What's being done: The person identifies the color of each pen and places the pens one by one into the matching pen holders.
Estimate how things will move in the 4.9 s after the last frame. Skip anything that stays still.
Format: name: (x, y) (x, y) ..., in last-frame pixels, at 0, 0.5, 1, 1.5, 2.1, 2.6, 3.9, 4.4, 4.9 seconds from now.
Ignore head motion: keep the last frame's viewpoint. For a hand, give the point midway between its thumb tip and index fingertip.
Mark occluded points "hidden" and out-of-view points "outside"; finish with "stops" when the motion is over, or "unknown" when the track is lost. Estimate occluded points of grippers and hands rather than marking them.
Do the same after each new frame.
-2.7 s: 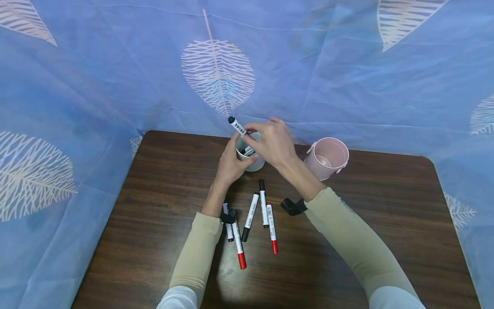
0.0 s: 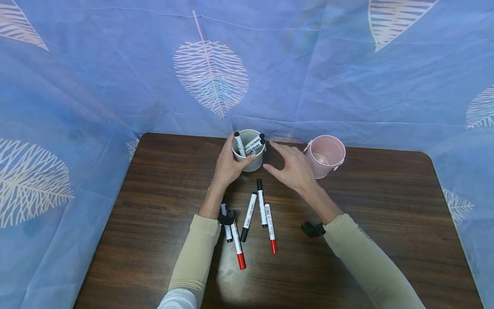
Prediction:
black-capped white marker: (262, 203) (262, 203) (262, 203) (262, 203) (262, 205) (264, 203) (269, 179) (270, 174) (268, 155)
right hand: (273, 154) (271, 170) (270, 178) (265, 186) (273, 194) (276, 193) (289, 175) (290, 168) (290, 151)

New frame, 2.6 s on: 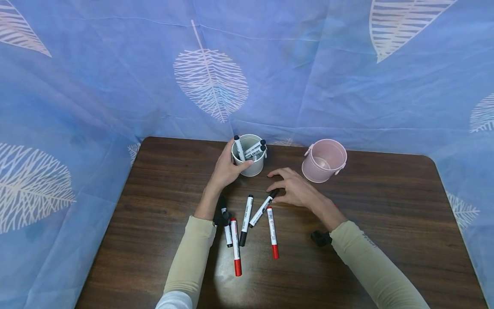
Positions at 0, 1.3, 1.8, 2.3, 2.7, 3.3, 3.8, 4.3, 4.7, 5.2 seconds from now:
black-capped white marker: (263, 208) (269, 184) (270, 179) (267, 161) (266, 156) (260, 145) (257, 148) (257, 151) stops
left hand: (251, 149) (250, 149) (250, 150) (250, 150) (250, 150) (250, 150) (249, 149) (249, 150) (250, 150) (240, 151)
right hand: (276, 198) (289, 181) (289, 173) (289, 157) (289, 152) (281, 142) (276, 141) (273, 144) stops

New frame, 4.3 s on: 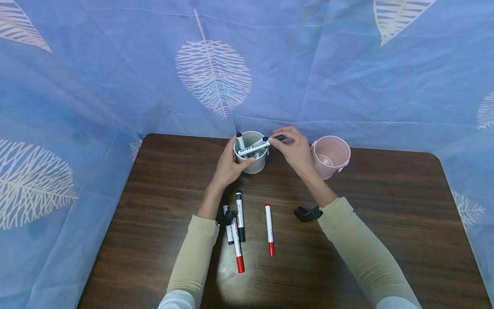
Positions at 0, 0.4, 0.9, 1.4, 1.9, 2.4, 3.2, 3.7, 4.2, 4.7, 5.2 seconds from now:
left hand: (252, 146) (252, 145) (242, 147) (233, 152) (229, 157) (223, 165) (227, 177) (228, 189) (230, 198) (232, 207) (232, 219)
right hand: (276, 139) (275, 138) (277, 139) (273, 142) (269, 143) (261, 141) stops

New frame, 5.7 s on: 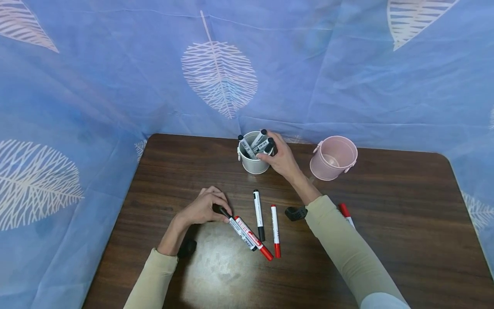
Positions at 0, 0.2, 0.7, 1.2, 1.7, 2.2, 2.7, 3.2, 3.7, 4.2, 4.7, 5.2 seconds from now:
black-capped white marker: (238, 228) (238, 227) (237, 220) (237, 202) (233, 186) (232, 172) (226, 164) (222, 157) (223, 155) (231, 153) (236, 153) (257, 154)
left hand: (235, 219) (235, 217) (233, 210) (230, 195) (226, 181) (224, 168) (218, 163) (215, 157) (216, 154) (226, 151) (232, 149) (232, 150)

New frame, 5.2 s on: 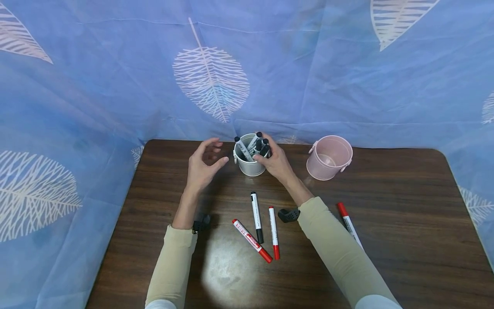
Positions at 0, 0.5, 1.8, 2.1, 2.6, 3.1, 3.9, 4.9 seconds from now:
slim red-capped marker: (274, 233) (274, 233) (274, 233) (274, 233) (274, 233) (274, 233) (274, 233) (302, 223)
left hand: (229, 149) (227, 152) (236, 176) (241, 181) (250, 190) (256, 192) (262, 202) (260, 203)

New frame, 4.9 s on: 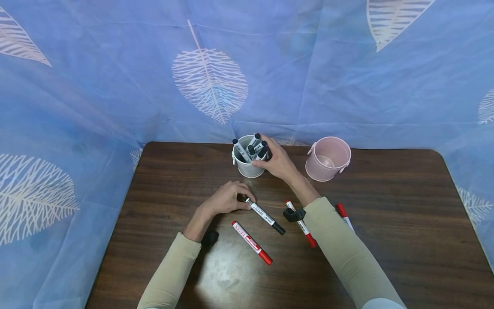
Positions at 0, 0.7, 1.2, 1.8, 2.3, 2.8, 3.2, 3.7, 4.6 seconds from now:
black-capped white marker: (265, 215) (259, 208) (252, 197) (243, 183) (236, 171) (229, 165) (225, 156) (223, 155) (229, 154)
slim red-capped marker: (302, 224) (330, 205) stops
left hand: (260, 205) (252, 197) (244, 190) (232, 178) (223, 168) (216, 163) (212, 156) (211, 155) (220, 148)

